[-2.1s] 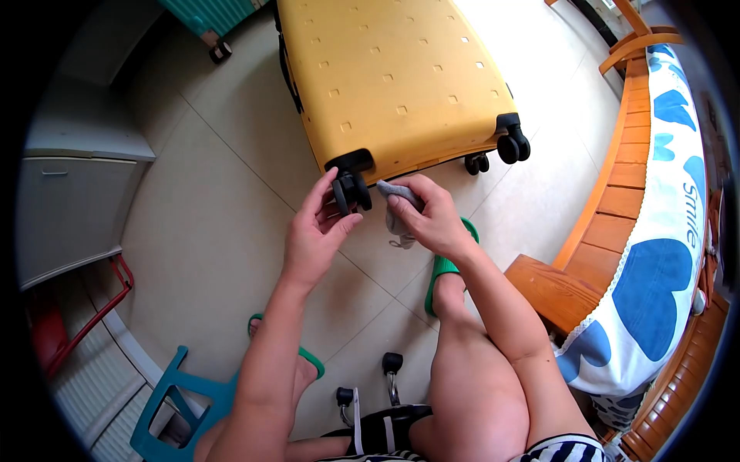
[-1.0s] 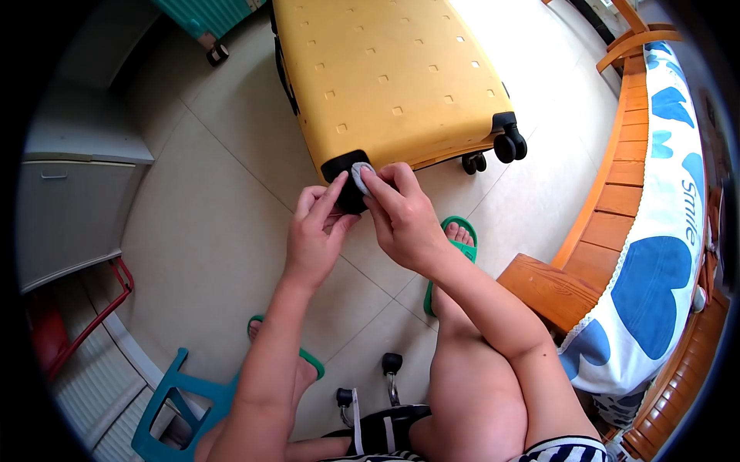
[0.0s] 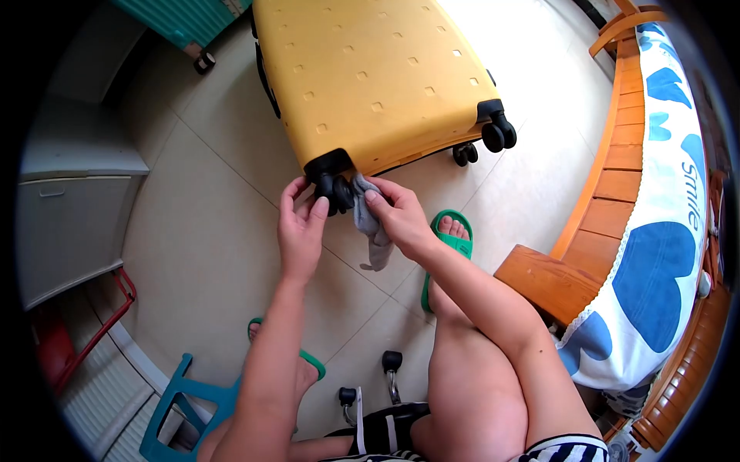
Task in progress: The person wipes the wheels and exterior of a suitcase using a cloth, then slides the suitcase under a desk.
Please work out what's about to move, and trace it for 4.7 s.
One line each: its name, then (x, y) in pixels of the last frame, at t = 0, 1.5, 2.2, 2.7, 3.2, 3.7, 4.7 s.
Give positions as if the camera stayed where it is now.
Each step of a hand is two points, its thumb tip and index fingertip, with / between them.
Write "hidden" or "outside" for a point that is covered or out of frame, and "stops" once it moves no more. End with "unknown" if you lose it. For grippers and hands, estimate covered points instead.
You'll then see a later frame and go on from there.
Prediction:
gray cloth: (370, 222) (362, 204) (344, 198) (357, 211) (356, 201) (360, 210) (364, 194)
left hand: (324, 198)/(308, 177) (330, 198)/(327, 187) (328, 195)/(328, 188) (328, 197)/(338, 192) (329, 198)/(333, 186) (328, 199)/(339, 191) (332, 196)/(347, 194)
right hand: (366, 192)/(358, 181) (368, 205)/(360, 188) (363, 219)/(346, 200) (371, 229)/(353, 213) (371, 219)/(351, 203) (373, 228)/(354, 213) (381, 208)/(365, 193)

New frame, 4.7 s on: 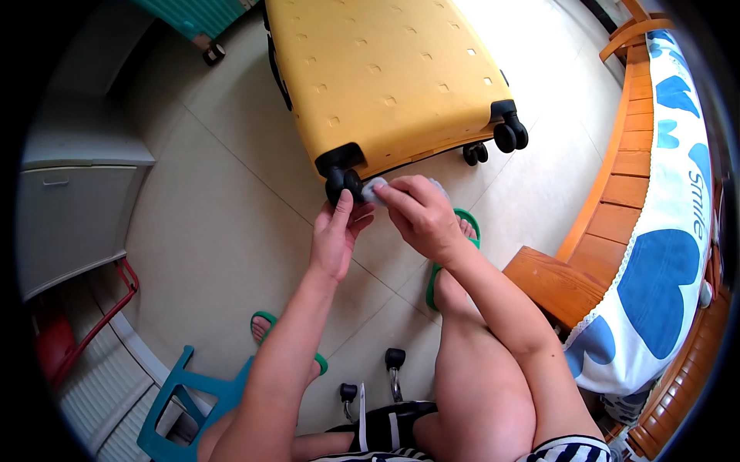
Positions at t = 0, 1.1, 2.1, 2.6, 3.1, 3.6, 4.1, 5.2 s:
gray cloth: (376, 189) (384, 164) (392, 173) (395, 178) (397, 206) (392, 208) (372, 213) (296, 214)
left hand: (343, 191)/(358, 189) (349, 199)/(336, 188) (336, 206)/(308, 187) (335, 207)/(315, 187) (334, 206)/(314, 187) (336, 203)/(319, 188) (339, 202)/(325, 190) (287, 200)/(291, 196)
right hand: (392, 204)/(378, 189) (395, 183)/(380, 168) (331, 222)/(321, 213) (390, 171)/(397, 162) (401, 162)/(398, 169) (395, 165)/(393, 172) (375, 177)/(378, 178) (398, 172)/(395, 171)

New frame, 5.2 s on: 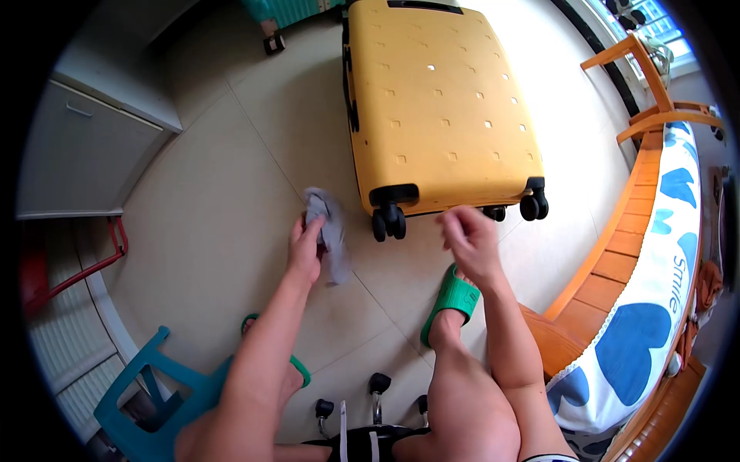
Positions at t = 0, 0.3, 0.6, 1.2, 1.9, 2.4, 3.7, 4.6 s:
gray cloth: (328, 231) (363, 175) (366, 136) (379, 136) (383, 88) (374, 86) (371, 70) (369, 113)
left hand: (324, 216)/(326, 212) (371, 187)/(359, 172) (370, 142)/(361, 139) (393, 147)/(392, 140) (388, 97)/(386, 91) (376, 95)/(369, 90) (372, 76)/(368, 71) (381, 116)/(378, 106)
right hand: (445, 220)/(440, 217) (449, 170)/(456, 139) stops

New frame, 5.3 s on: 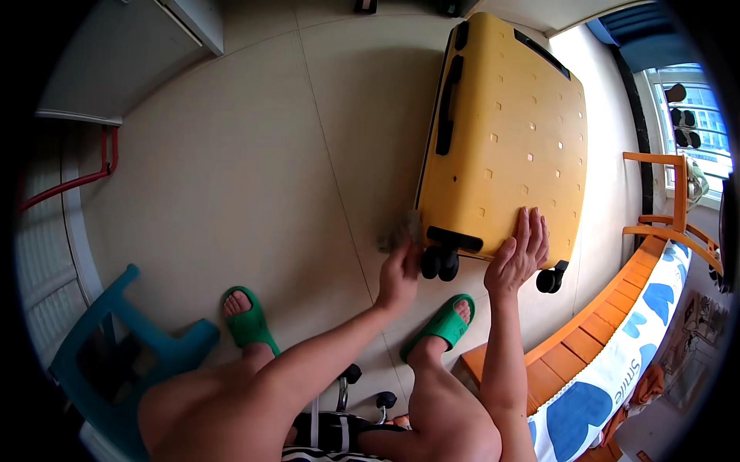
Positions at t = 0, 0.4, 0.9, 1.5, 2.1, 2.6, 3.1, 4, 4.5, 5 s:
gray cloth: (400, 233) (397, 229) (401, 217) (402, 218) (403, 215) (408, 210) (406, 213) (398, 279) (553, 444) outside
left hand: (416, 251)/(412, 230) (412, 239)/(415, 236) (410, 228)/(414, 232) (418, 228)/(417, 224) (409, 219)/(415, 222) (408, 213)/(417, 223) (412, 215)/(417, 218) (380, 242)/(375, 235) (522, 374)/(530, 356) outside

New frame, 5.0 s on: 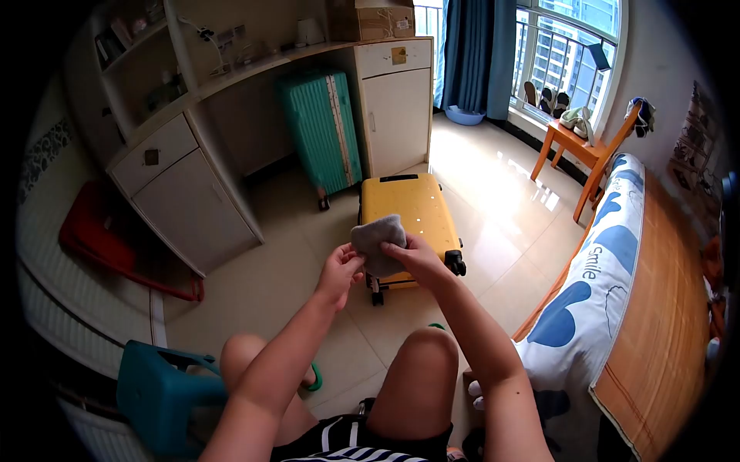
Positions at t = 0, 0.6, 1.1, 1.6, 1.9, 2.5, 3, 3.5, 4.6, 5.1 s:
yellow hard-shell suitcase: (410, 219) (410, 219) (410, 219) (410, 219) (403, 222) (403, 223) (402, 218) (405, 210) (450, 217) (448, 200)
gray cloth: (378, 244) (346, 252) (315, 297) (310, 291) stops
left hand: (362, 253)/(362, 246) (337, 244)/(346, 233) (313, 294)/(316, 289) (352, 233)/(351, 243) (359, 207)/(371, 218) (357, 222)/(361, 228) (361, 204)/(360, 211) (390, 177)/(393, 175) (472, 189)/(474, 188) (422, 204)/(418, 198)
right hand: (384, 243)/(377, 240) (368, 250)/(368, 241) (439, 216)/(438, 214) (445, 207)/(452, 212) (435, 201)/(443, 213) (445, 216)/(450, 226) (454, 226)/(454, 237) (454, 246)/(451, 256) (486, 263)/(479, 264) (494, 227)/(498, 227)

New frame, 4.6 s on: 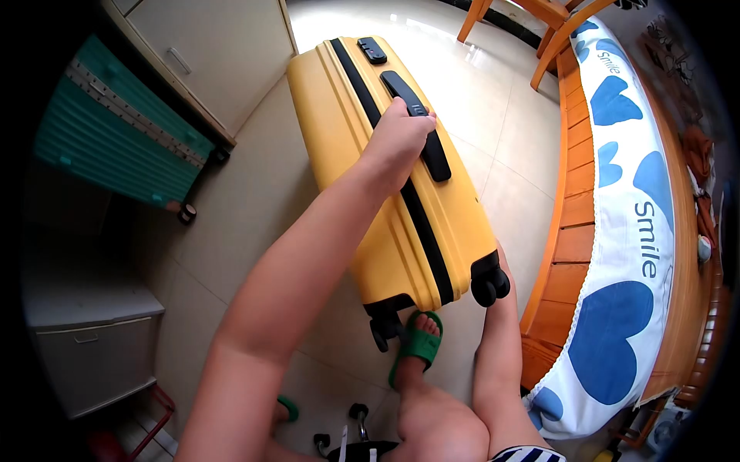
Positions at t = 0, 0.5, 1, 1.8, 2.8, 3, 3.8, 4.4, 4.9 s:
yellow hard-shell suitcase: (391, 179) (385, 168) (361, 169) (278, 202) (181, 222) (201, 216) (179, 321) (173, 358) (137, 389)
left hand: (433, 122)/(433, 114) (332, 209)/(314, 183) (403, 303)/(346, 262) (335, 329)/(337, 307) (304, 342)/(266, 308) (291, 338)/(264, 306) (111, 360)/(129, 290) (168, 411)/(142, 340) (147, 428)/(126, 387)
right hand: (475, 228)/(461, 228) (504, 201)/(501, 185) (408, 126)/(429, 106) (303, 136)/(319, 144) (252, 286)/(256, 284) (291, 310)/(297, 311) (330, 343)/(368, 321) (319, 349)/(337, 312) (258, 366)/(247, 326)

